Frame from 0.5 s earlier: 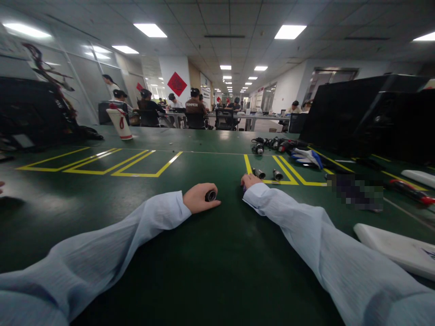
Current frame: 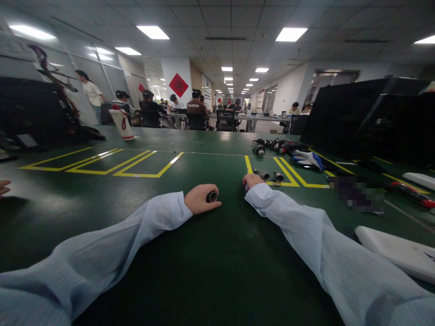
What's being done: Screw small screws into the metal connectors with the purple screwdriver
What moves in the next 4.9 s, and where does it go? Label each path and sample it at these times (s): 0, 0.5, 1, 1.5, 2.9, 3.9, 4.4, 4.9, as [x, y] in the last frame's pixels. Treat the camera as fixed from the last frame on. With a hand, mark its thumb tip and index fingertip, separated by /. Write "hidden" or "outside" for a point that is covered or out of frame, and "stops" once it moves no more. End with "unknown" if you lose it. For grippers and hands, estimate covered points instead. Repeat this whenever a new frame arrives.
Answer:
purple screwdriver: [246, 187] [247, 183] [244, 184] [228, 198] [222, 188] [279, 163] [281, 180] [240, 202]
round metal connector: [212, 197] [211, 196] [212, 196] [212, 195] [214, 187] [256, 178] stops
round metal connector: [264, 176] [263, 175] [240, 164] stops
round metal connector: [279, 177] [279, 177] [279, 177] [279, 177] [279, 177] [279, 176] [279, 176] [231, 201]
left hand: [221, 204]/[216, 198] [220, 204]/[215, 199] [221, 204]/[216, 199] [222, 205]/[217, 198] [220, 199]/[221, 183] [221, 197]/[221, 184] [222, 197]/[221, 185] [223, 210]/[225, 195]
right hand: [247, 189]/[243, 184] [247, 184]/[244, 180] [240, 187]/[238, 184] [232, 214]/[227, 211] [215, 195]/[217, 192] [270, 171]/[271, 170] [273, 180]/[278, 178] [226, 211]/[233, 203]

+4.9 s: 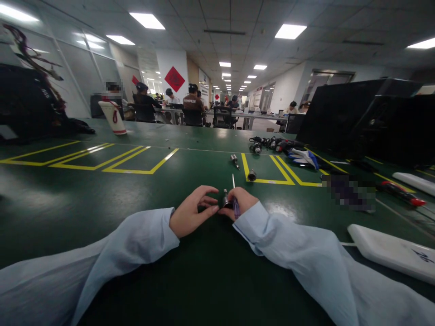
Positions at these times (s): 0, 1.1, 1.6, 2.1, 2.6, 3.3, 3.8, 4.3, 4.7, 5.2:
purple screwdriver: [235, 200] [227, 196] [242, 189] [238, 192] [244, 198] [234, 218] [235, 222] [240, 198] stops
round metal connector: [226, 199] [214, 196] [206, 191] [208, 205] [206, 208] [204, 212] [202, 215] [200, 208] stops
left hand: [218, 209]/[220, 193] [212, 205]/[219, 194] [207, 188]/[206, 182] [208, 202]/[207, 196] [204, 206]/[205, 198] [209, 213]/[206, 201] [207, 214]/[206, 204] [202, 206]/[202, 198] stops
right hand: [221, 209]/[228, 201] [220, 202]/[218, 196] [233, 180]/[231, 196] [228, 185]/[228, 200] [239, 183]/[236, 201] [219, 216]/[217, 225] [219, 220]/[217, 228] [228, 190]/[230, 203] [226, 193]/[228, 207] [233, 189]/[230, 202]

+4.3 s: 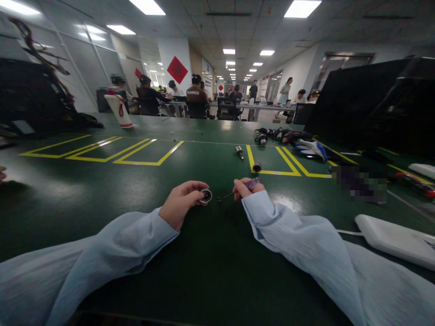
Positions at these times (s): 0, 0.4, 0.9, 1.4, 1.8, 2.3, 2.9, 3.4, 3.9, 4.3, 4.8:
purple screwdriver: [245, 187] [243, 187] [245, 187] [233, 205] [228, 214] [225, 220] [225, 223] stops
left hand: [207, 194]/[207, 187] [207, 192]/[208, 187] [206, 193]/[208, 185] [208, 199]/[208, 187] [211, 201]/[209, 192] stops
right hand: [233, 179]/[234, 192] [230, 182]/[233, 195] [238, 177]/[234, 190] [217, 204]/[216, 206] [212, 213]/[212, 214] [212, 216]/[210, 217] [214, 219]/[210, 219] [215, 218]/[211, 219] [215, 219]/[212, 220] [216, 220]/[213, 221] [215, 218]/[211, 218]

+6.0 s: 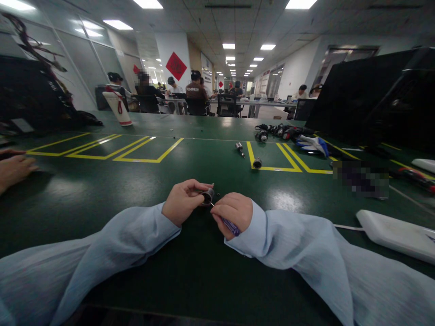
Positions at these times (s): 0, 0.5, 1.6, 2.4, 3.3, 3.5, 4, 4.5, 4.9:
purple screwdriver: [226, 222] [228, 221] hidden [235, 198] [228, 214] [227, 217] [227, 217] [227, 219] [229, 211]
left hand: [210, 198]/[207, 191] [211, 197]/[207, 190] [210, 194]/[209, 184] stops

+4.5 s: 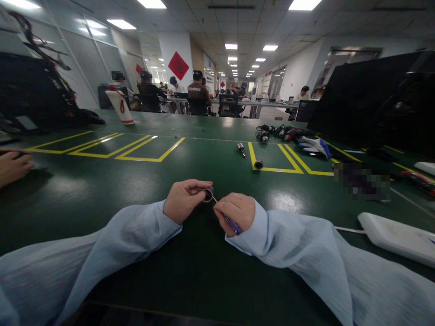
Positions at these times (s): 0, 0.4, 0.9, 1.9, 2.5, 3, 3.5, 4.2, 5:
purple screwdriver: [228, 219] [230, 211] [235, 210] [230, 217] [228, 215] [227, 219] [231, 209] [220, 210] [227, 207]
right hand: [218, 212]/[215, 216] [218, 209]/[214, 211] [223, 206]/[220, 213] [218, 214]/[215, 217] [219, 209]/[215, 211] [219, 212]/[215, 215] [220, 205]/[214, 208] [215, 214]/[210, 211] [217, 206]/[212, 207]

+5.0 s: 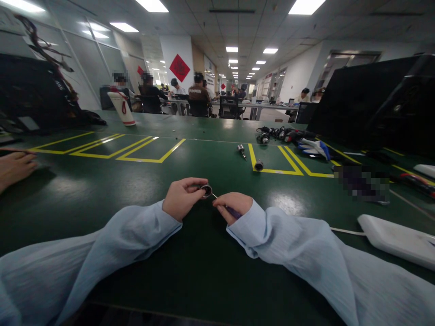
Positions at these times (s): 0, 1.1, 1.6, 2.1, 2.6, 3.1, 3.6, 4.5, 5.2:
purple screwdriver: [228, 208] [231, 193] [235, 195] [233, 203] [231, 206] [228, 207] [224, 216] [229, 213] [223, 219]
right hand: [218, 207]/[213, 207] [222, 195]/[218, 194] [222, 196]/[217, 196] [221, 202]/[214, 205] [220, 205]/[211, 208] [217, 206]/[209, 208] [214, 212]/[207, 212] [218, 212]/[210, 214] [216, 216]/[211, 217]

